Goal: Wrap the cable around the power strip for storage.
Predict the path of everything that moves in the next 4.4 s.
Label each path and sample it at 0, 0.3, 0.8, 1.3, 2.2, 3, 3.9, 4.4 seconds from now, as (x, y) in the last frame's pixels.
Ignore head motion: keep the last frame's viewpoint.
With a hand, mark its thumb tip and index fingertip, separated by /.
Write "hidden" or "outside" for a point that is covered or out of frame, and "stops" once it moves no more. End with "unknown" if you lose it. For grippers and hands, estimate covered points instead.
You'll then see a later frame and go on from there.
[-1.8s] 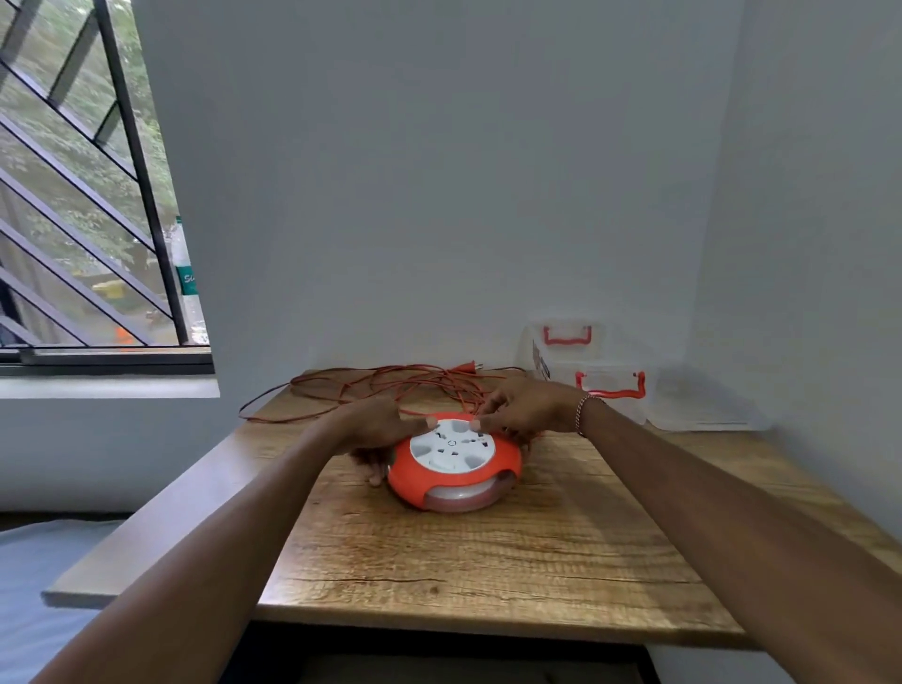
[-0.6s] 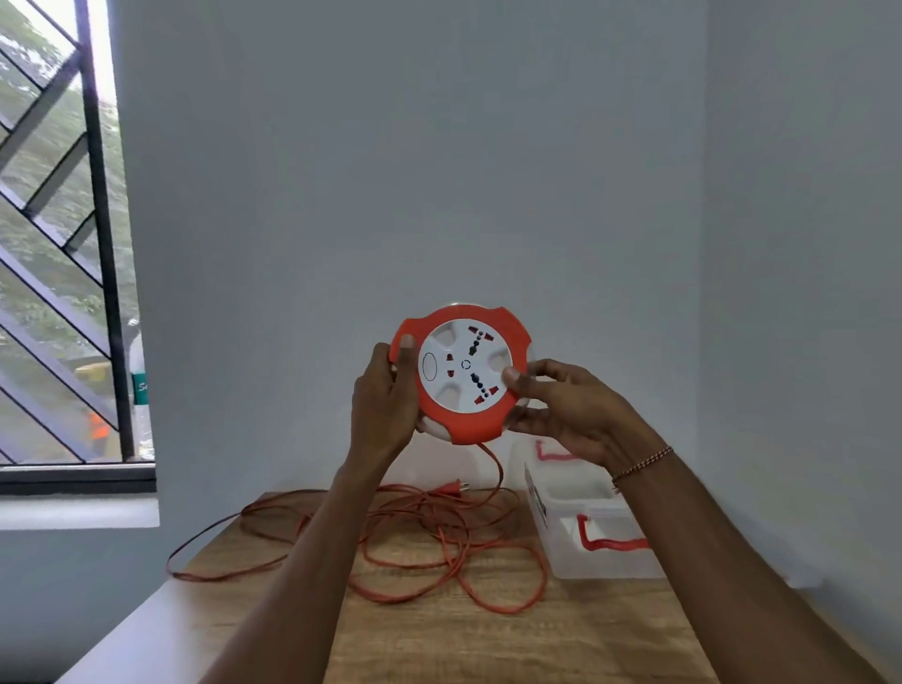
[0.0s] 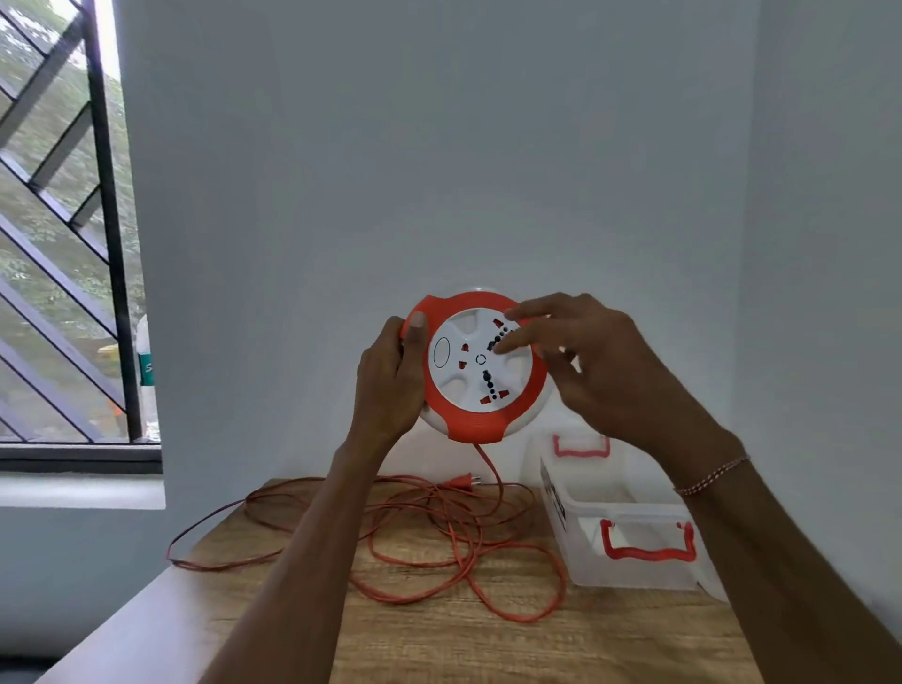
round orange and white power strip reel: (476, 364) (487, 367) (498, 370) stops
left hand: (417, 316)/(425, 340) (429, 315)/(438, 336) (444, 313)/(450, 332) (436, 312)/(444, 332) (434, 310)/(441, 333) (430, 307)/(440, 326) stops
right hand: (539, 355)/(504, 343) (505, 424)/(468, 379) (504, 406)/(487, 346) (498, 368)/(499, 340) (475, 389)/(494, 328) (498, 428)/(472, 366) (502, 425)/(475, 374) (487, 398)/(484, 334)

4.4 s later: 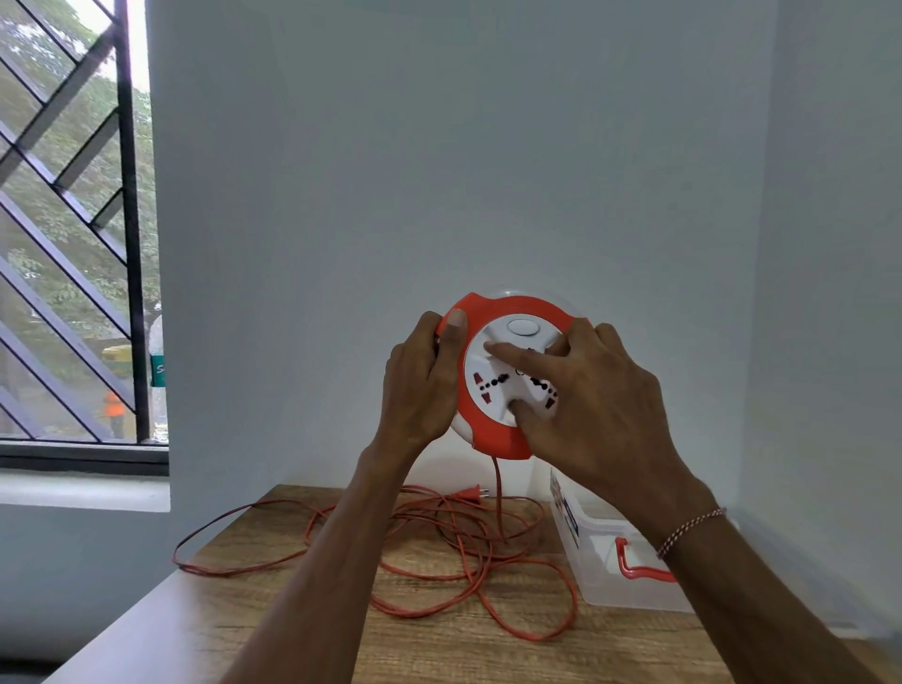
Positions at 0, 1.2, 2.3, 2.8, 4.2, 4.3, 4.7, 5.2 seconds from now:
right hand: (506, 407)/(505, 343) (498, 375)/(527, 324) (505, 369)/(525, 320) (519, 437)/(495, 386) (523, 453)/(493, 390) (521, 441)/(493, 375) (499, 377)/(532, 323) (523, 440)/(492, 377)

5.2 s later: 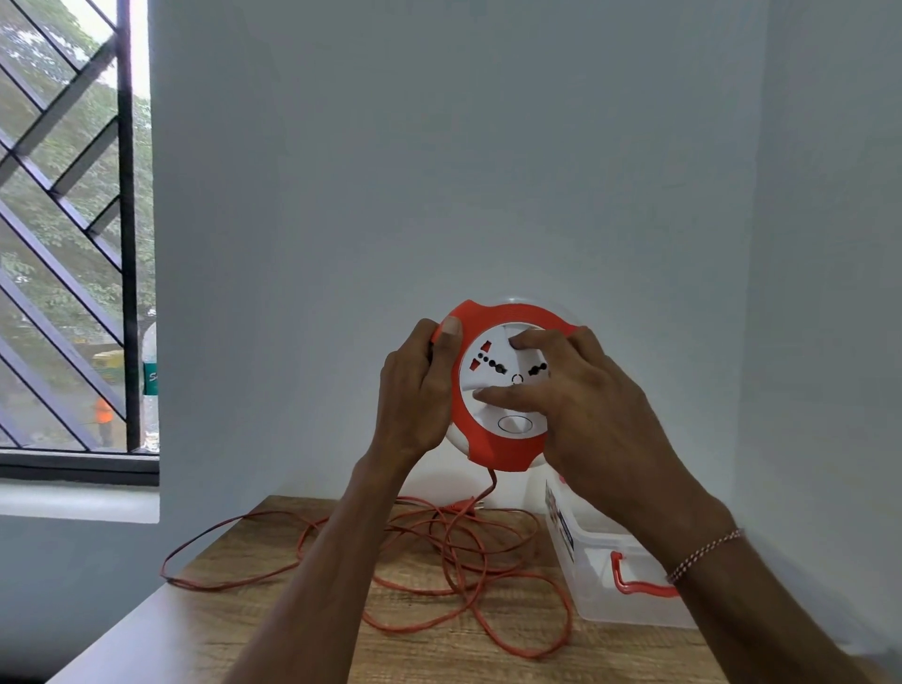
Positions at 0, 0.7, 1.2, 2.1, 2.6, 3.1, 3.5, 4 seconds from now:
right hand: (519, 454)/(489, 390) (486, 394)/(525, 340) (523, 457)/(488, 400) (491, 389)/(529, 334) (518, 441)/(490, 392) (500, 414)/(513, 344) (512, 391)/(526, 351) (519, 451)/(492, 390)

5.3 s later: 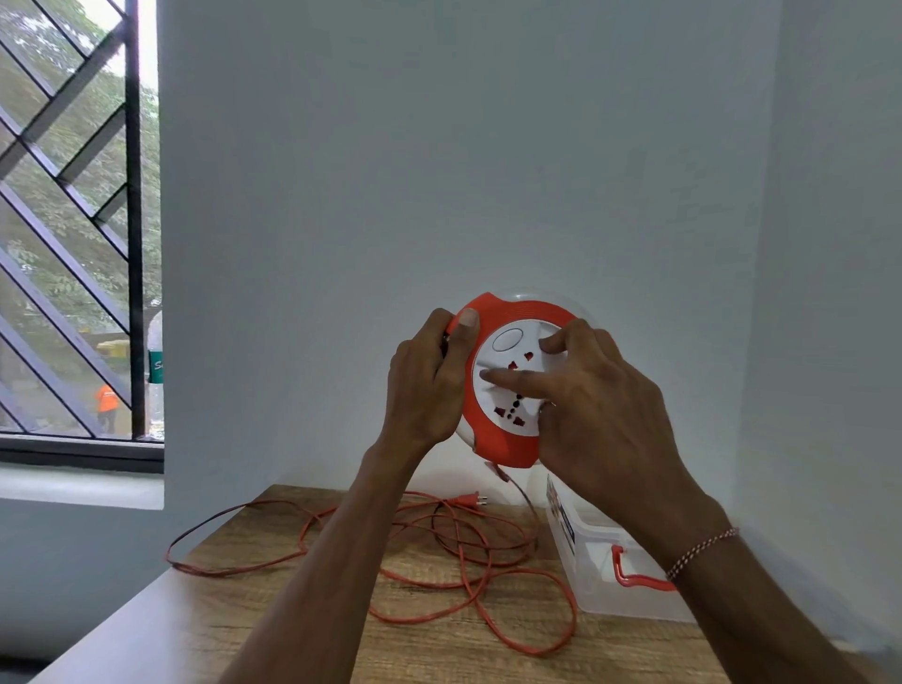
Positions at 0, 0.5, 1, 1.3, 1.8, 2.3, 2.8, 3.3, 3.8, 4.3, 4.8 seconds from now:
right hand: (523, 444)/(504, 378) (501, 380)/(536, 326) (527, 450)/(496, 384) (521, 422)/(509, 355) (535, 378)/(539, 351) (528, 448)/(502, 376) (506, 380)/(537, 333) (532, 447)/(496, 382) (513, 411)/(520, 342) (538, 404)/(528, 366) (516, 428)/(511, 360)

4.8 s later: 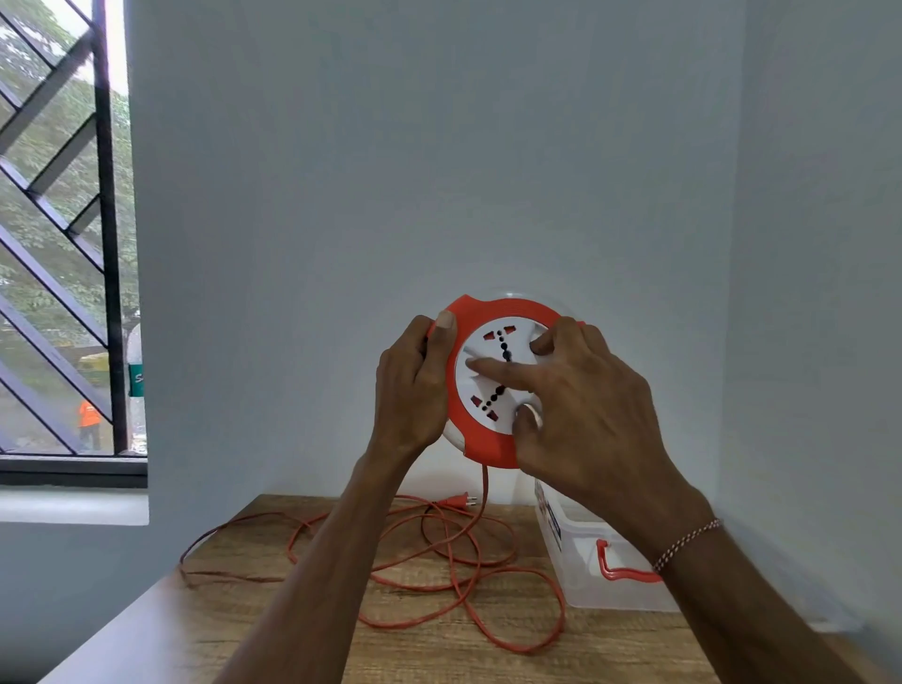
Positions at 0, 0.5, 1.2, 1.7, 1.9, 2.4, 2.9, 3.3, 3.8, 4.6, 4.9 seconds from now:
right hand: (496, 430)/(489, 362) (509, 385)/(513, 353) (495, 408)/(504, 338) (526, 396)/(510, 363) (516, 445)/(479, 381) (501, 415)/(497, 345) (498, 386)/(522, 343) (503, 446)/(476, 377) (484, 382)/(526, 323) (508, 429)/(490, 363) (481, 380)/(520, 319)

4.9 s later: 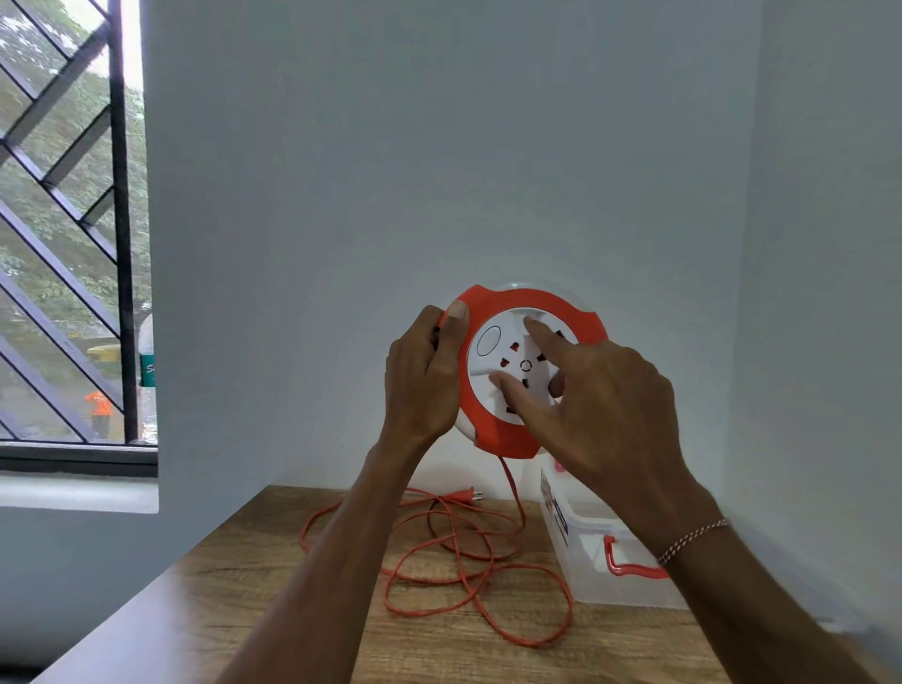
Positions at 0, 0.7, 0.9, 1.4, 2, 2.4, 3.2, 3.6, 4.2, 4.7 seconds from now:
right hand: (494, 373)/(532, 314) (521, 433)/(493, 373) (520, 415)/(502, 346) (514, 374)/(537, 332) (518, 440)/(497, 371) (493, 371)/(538, 311) (517, 435)/(492, 362) (497, 378)/(533, 322) (533, 418)/(502, 373) (502, 394)/(526, 325)

